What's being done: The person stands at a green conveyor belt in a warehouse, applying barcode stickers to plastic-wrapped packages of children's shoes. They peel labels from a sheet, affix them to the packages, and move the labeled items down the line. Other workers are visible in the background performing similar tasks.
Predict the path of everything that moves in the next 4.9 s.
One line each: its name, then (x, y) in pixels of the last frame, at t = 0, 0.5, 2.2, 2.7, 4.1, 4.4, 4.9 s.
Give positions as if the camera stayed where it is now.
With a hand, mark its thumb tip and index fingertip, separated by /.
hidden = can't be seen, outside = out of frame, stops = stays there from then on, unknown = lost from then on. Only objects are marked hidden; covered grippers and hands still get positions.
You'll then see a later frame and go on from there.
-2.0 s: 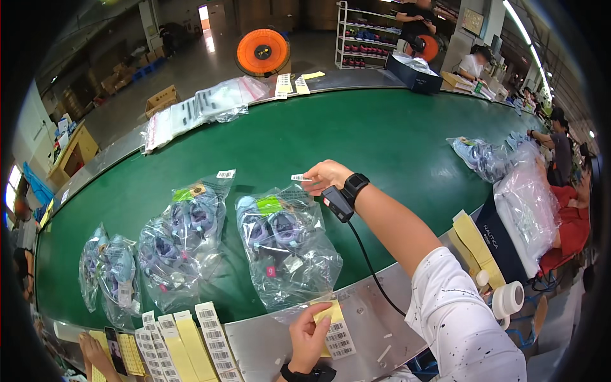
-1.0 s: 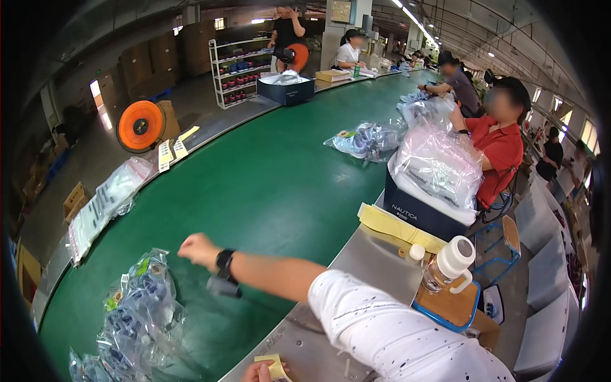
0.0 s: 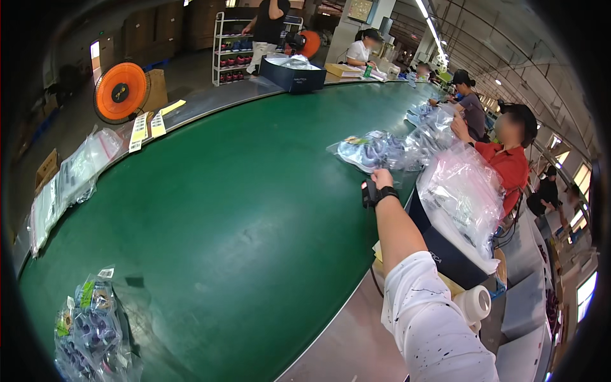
bagged blue shoes with green tag: (380, 153) (310, 200) (183, 330) stops
bagged blue shoes with white tag: hidden (395, 154) (395, 154) (395, 154) (395, 154) (378, 156) (374, 156)
white barcode sticker: hidden hidden outside (230, 229) (191, 258) stops
right hand: (374, 168)/(371, 173) (252, 218)/(249, 218) outside (237, 222)/(239, 224) (360, 170)/(362, 172) (386, 179)/(388, 177) (376, 170)/(376, 167)

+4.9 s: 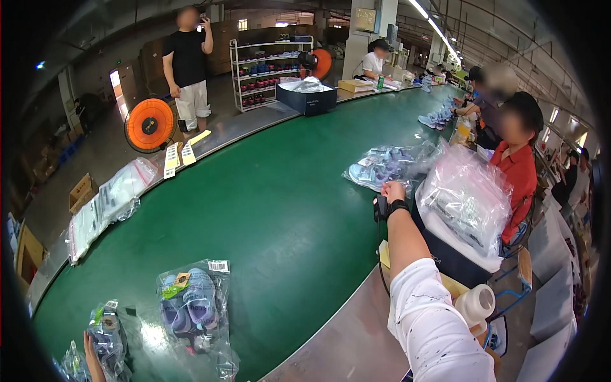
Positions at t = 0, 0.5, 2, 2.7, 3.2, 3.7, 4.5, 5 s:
bagged blue shoes with white tag: (380, 169) (275, 266) (201, 343) (221, 312) (214, 318) (175, 362) stops
white barcode sticker: hidden hidden (275, 381) (246, 250) (239, 247) hidden hidden hidden
left hand: outside outside outside/(245, 376) outside/(235, 378) outside/(239, 378) outside/(238, 367) outside outside/(282, 381)
right hand: (386, 181)/(387, 178) (258, 292)/(247, 282) outside (246, 255)/(246, 258) (237, 250)/(236, 251) (253, 244)/(251, 227) (293, 373)/(292, 370) outside/(299, 378)

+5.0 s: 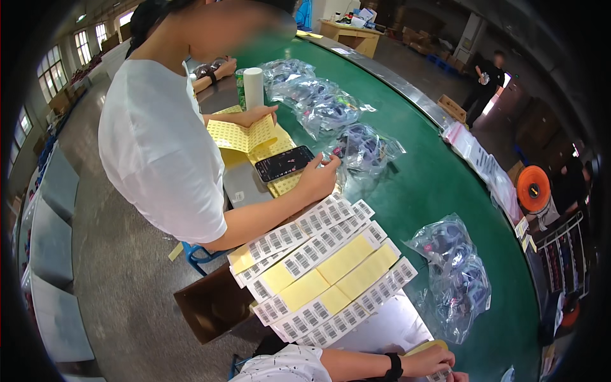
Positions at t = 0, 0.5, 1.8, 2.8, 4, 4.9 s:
yellow barcode label sheet: (432, 355) (434, 355) (426, 331) (430, 349) (430, 349) (435, 335)
bagged blue shoes with white tag: outside outside (513, 371) (520, 265) stops
white barcode sticker: hidden (448, 370) hidden (507, 324) (478, 317) hidden
white barcode sticker: hidden hidden hidden (426, 365) (426, 362) (435, 351)
left hand: (447, 366)/(449, 365) (443, 371)/(446, 368) (423, 338)/(429, 324) (426, 356)/(435, 341) (428, 354)/(437, 338) (434, 343)/(440, 334)
right hand: (452, 374)/(451, 374) (447, 374)/(445, 374) (496, 379)/(508, 381) (506, 327)/(505, 327) (474, 317)/(476, 324) (475, 328)/(470, 331)

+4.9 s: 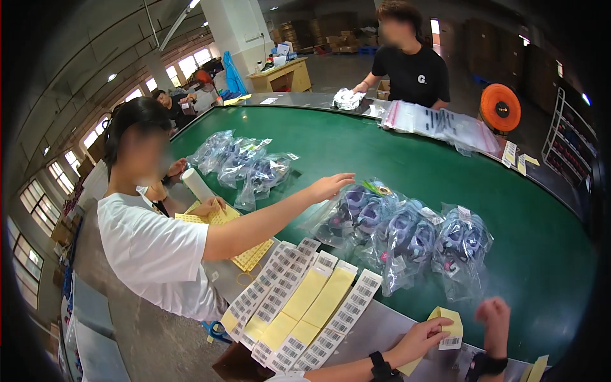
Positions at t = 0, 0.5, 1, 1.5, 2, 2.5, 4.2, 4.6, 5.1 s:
right hand: (488, 301)/(483, 306) (454, 339)/(450, 345) (455, 336)/(454, 335) (457, 336)/(455, 332) (457, 338)/(457, 331) (454, 339)/(454, 336) stops

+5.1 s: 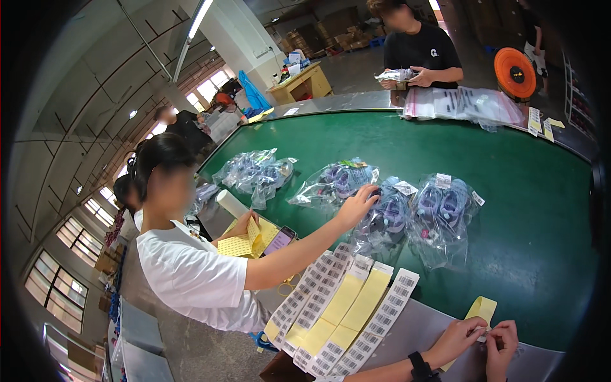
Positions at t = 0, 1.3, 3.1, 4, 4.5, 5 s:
yellow barcode label sheet: (480, 313) (480, 314) (479, 312) (312, 363) (305, 374) (303, 370)
white barcode sticker: (483, 335) (482, 335) (490, 323) (518, 303) (519, 298) (516, 303)
left hand: (482, 329)/(483, 325) (482, 331)/(485, 323) (481, 327)/(488, 309) (304, 381)/(307, 378) (294, 374)/(297, 370) (284, 365)/(286, 363)
right hand: (493, 335)/(492, 332) (489, 336)/(493, 334) (501, 325)/(502, 324) (524, 307)/(522, 305) (528, 300)/(525, 297) (523, 307)/(522, 302)

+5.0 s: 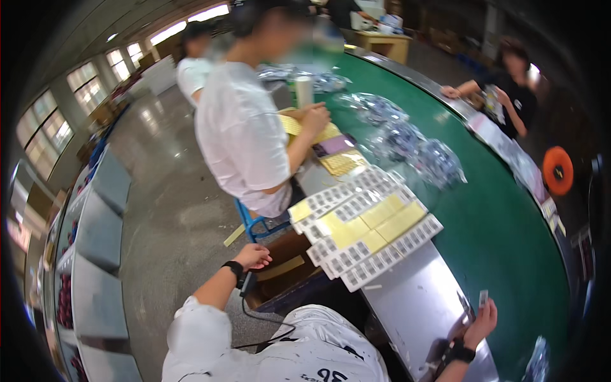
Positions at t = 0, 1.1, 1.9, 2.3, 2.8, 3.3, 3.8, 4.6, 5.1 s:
bagged blue shoes with green tag: hidden hidden (541, 347) (530, 364) (529, 306) (499, 274) (497, 271) (489, 265) (492, 263)
white barcode sticker: (483, 299) (481, 294) hidden hidden (542, 280) (532, 296) (526, 297) (511, 286) (510, 291)
left hand: (267, 255)/(269, 254) (470, 251)/(471, 253) (470, 266)/(469, 268) (468, 274)/(468, 277) (472, 261)/(471, 261) (472, 248)/(471, 243) (470, 249)/(469, 244) stops
right hand: (487, 305)/(487, 301) (483, 302)/(483, 297) (525, 363)/(530, 375) (516, 375)/outside (520, 280)/(526, 279) (532, 298)/(533, 298) (516, 300)/(523, 301) (515, 288)/(512, 288) (512, 297)/(516, 299)

